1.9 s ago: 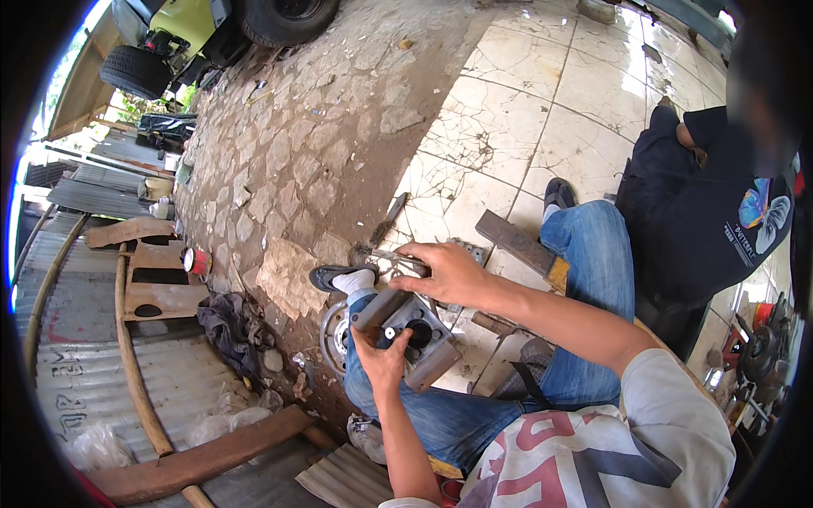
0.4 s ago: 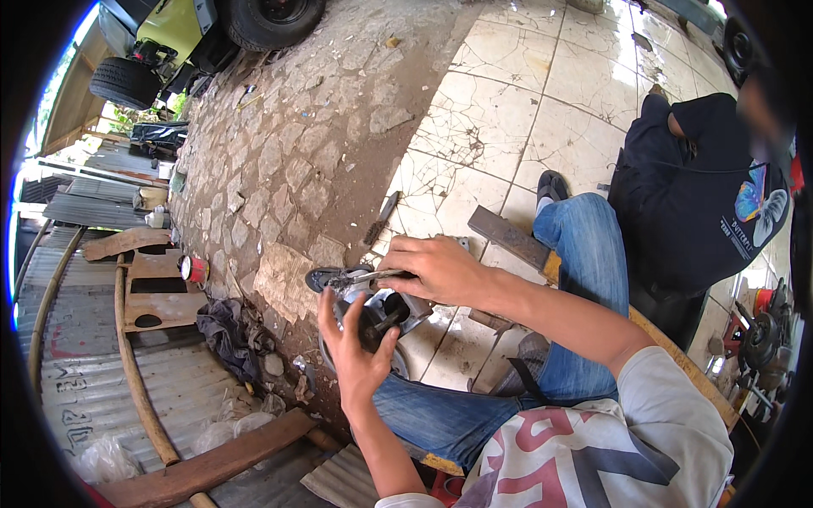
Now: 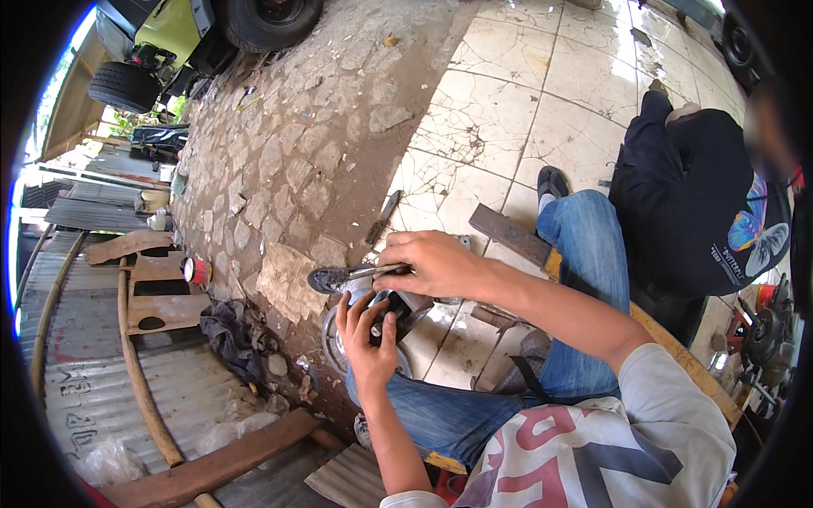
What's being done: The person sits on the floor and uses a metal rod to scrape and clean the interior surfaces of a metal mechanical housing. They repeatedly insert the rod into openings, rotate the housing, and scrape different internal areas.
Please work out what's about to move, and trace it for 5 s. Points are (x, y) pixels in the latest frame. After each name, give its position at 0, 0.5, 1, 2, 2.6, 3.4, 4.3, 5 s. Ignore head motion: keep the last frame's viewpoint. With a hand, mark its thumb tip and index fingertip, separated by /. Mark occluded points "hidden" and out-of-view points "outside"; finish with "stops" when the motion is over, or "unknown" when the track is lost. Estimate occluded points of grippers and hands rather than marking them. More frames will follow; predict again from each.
metal mechanical housing with brackets: (398, 306) (397, 310) (388, 297) (403, 291) (409, 286) (390, 305) (382, 307) (377, 314)
thin metal rod brush: (373, 271) (369, 268) (387, 231) (405, 220) (401, 219) (391, 258) (388, 258) (384, 265)
left hand: (392, 317)/(384, 304) (399, 311)/(380, 295) (401, 303)/(341, 274) (367, 298)/(318, 286) (384, 312)/(376, 301) (368, 316)/(351, 307) (338, 313)/(339, 313) (339, 316)/(352, 306)
right hand: (381, 291)/(384, 266) (383, 295)/(382, 265) (386, 275)/(391, 231) (397, 256)/(396, 238) (397, 254)/(391, 240) (394, 303)/(386, 264) (378, 295)/(375, 266) (373, 299)/(376, 273)

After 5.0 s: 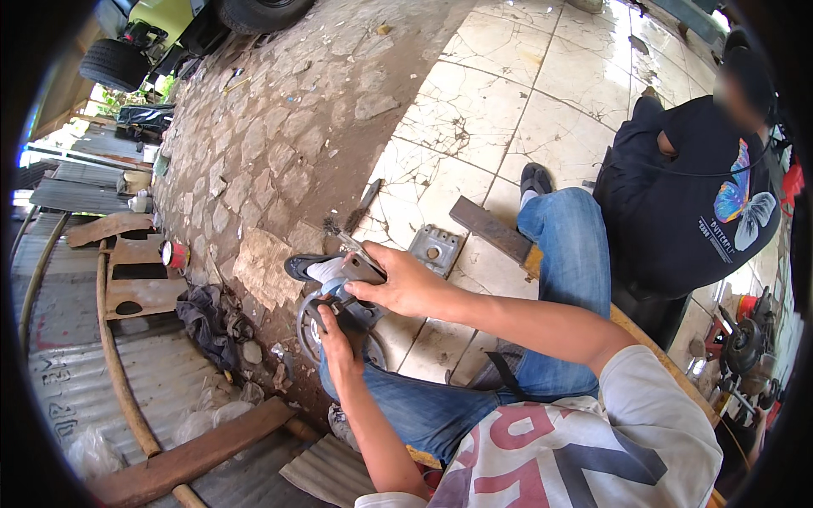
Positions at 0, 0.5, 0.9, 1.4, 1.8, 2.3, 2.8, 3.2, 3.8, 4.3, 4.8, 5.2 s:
metal mechanical housing with brackets: (352, 302) (351, 304) (351, 300) (357, 288) (356, 267) (371, 259) (373, 259) (370, 262) (383, 262) stops
thin metal rod brush: (361, 253) (360, 253) (360, 249) (360, 228) (349, 201) (423, 285) (410, 278) (408, 275) (403, 278) (408, 275) (415, 264) (420, 282)
left hand: (313, 303)/(328, 293) (317, 314)/(327, 303) (322, 307)/(324, 306) (325, 297)/(314, 295) (328, 276)/(324, 275) (347, 268)/(332, 271) (352, 270)/(337, 277) (348, 271)/(332, 277) (366, 271)/(352, 279) (369, 267)/(353, 278) (371, 265)/(355, 274) (369, 263)/(356, 273)
right hand: (348, 287)/(352, 260) (344, 292)/(350, 262) (346, 284)/(351, 263) (347, 263)/(344, 248) (337, 231)/(342, 224) (435, 296)/(417, 276) (426, 302)/(411, 285) (422, 296)/(410, 280) (423, 295)/(411, 278) (426, 290)/(412, 275) (436, 288)/(421, 274) (437, 293)/(419, 276)

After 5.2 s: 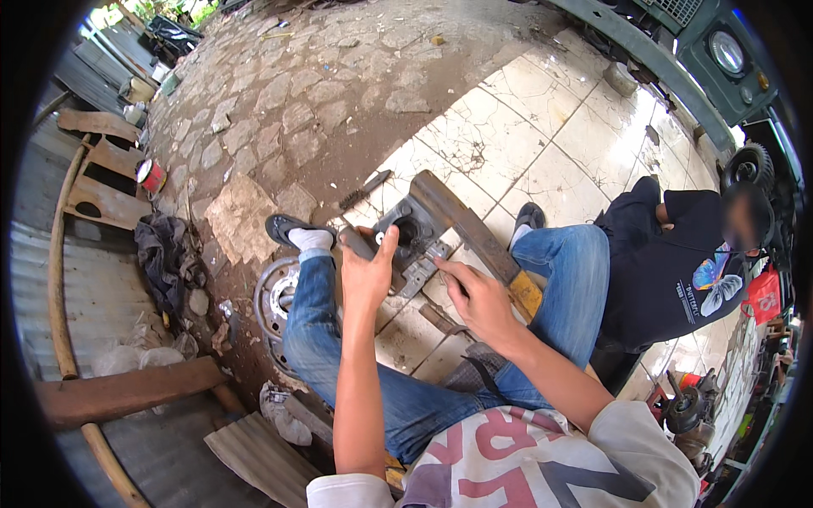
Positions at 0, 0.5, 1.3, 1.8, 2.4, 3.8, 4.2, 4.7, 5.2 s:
metal mechanical housing with brackets: (409, 231) (391, 237) (395, 229) (391, 219) (406, 220) (403, 223) stops
thin metal rod brush: (437, 263) (421, 254) (424, 233) (432, 238) (441, 237) (442, 258) (435, 271) (435, 271) (437, 283)
left hand: (394, 230)/(368, 239) (373, 235)/(349, 227) (375, 230)/(355, 224) (373, 216)/(355, 217) (390, 214)/(363, 218) (388, 217)/(361, 208) (384, 215)/(360, 210) (387, 216)/(358, 214) (365, 226)/(364, 219)
right hand: (450, 279)/(440, 256) (443, 279)/(430, 251) (438, 265)/(428, 239) (446, 264)/(439, 241) (453, 259)/(444, 238) (451, 277)/(440, 260) (443, 284)/(431, 268) (444, 281)/(436, 259) (453, 294)/(450, 280)

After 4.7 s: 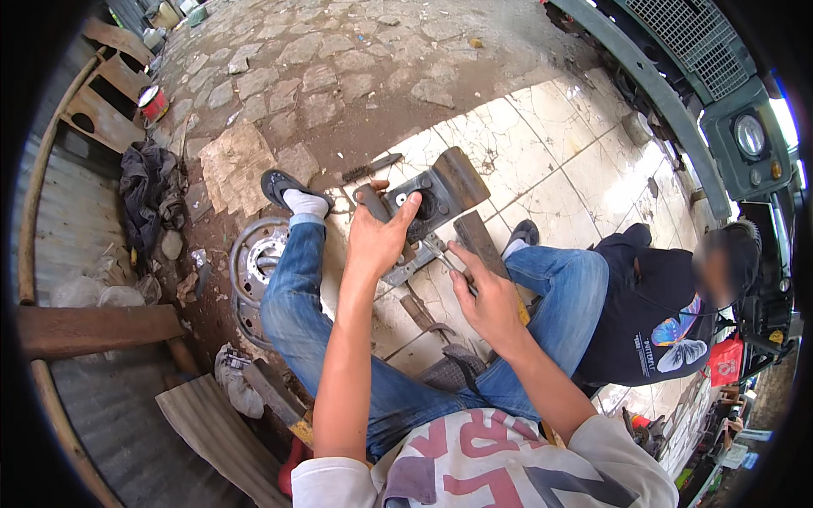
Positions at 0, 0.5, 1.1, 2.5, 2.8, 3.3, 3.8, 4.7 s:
metal mechanical housing with brackets: (423, 203) (421, 208) (415, 214) (385, 229) (398, 232) (425, 214) stops
thin metal rod brush: (450, 264) (443, 276) (453, 276) (402, 207) (392, 216) (342, 217) (359, 218) (357, 206)
left hand: (418, 197)/(381, 188) (387, 202)/(383, 195) (375, 213)/(376, 199) (351, 230)/(338, 213) (397, 236)/(387, 211) (369, 213)/(365, 203) (390, 212)/(394, 203) (391, 203)/(397, 194)
right hand: (457, 275)/(454, 252) (457, 291)/(457, 277) (463, 293)/(459, 278) (402, 222)/(401, 205) (407, 224)/(405, 206) (447, 174)/(446, 144) (464, 169)/(449, 147) (461, 166)/(447, 146)

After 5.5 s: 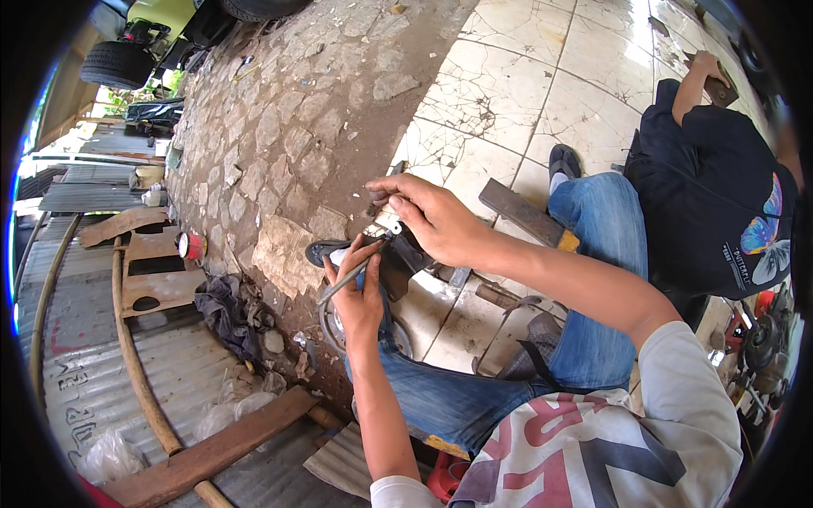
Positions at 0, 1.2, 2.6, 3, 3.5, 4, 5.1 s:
metal mechanical housing with brackets: (404, 251) (392, 255) (405, 243) (412, 238) (414, 236) (408, 236) (407, 241)
thin metal rod brush: (348, 278) (349, 281) (381, 287) (376, 270) (382, 271) (379, 271) (389, 319)
left hand: (375, 256)/(374, 246) (370, 261)/(372, 250) (396, 261)/(395, 250) (390, 246)/(389, 234) (397, 247)/(396, 237) (394, 250)/(394, 239) (410, 286)/(412, 276)
right hand: (392, 199)/(373, 188) (384, 209)/(370, 196) (398, 194)/(383, 187) (399, 188)/(386, 186) (401, 184)/(388, 186) (398, 193)/(387, 189) (392, 194)/(386, 193)

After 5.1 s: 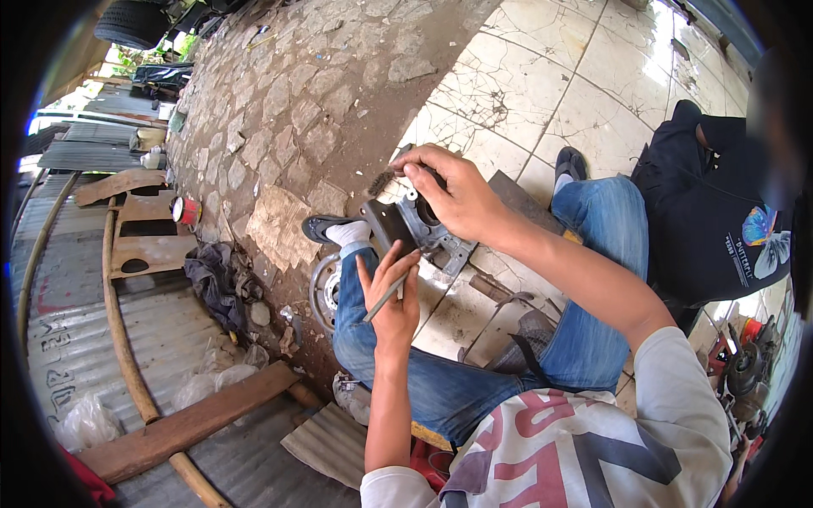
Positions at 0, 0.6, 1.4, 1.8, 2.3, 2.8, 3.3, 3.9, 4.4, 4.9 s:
thin metal rod brush: (386, 297) (410, 300) (393, 295) (394, 295) (393, 300) (400, 295) (399, 286) (385, 290) (402, 270) (414, 263)
left hand: (412, 266)/(415, 256) (419, 264)/(423, 255) (410, 264)/(413, 254) (408, 265)/(413, 254) (412, 270)/(415, 261) (414, 262)/(419, 252) (411, 256)/(415, 246) (408, 256)/(411, 245) (421, 241)/(425, 233) (432, 231)/(432, 220)
right hand: (408, 169)/(400, 167) (408, 172)/(400, 170) (409, 173)/(402, 172) (405, 178)/(400, 177) (402, 181)/(399, 180) (412, 163)/(403, 170) (413, 163)/(404, 169) (413, 163)/(404, 168) (414, 165)/(407, 168) (423, 155)/(410, 168)

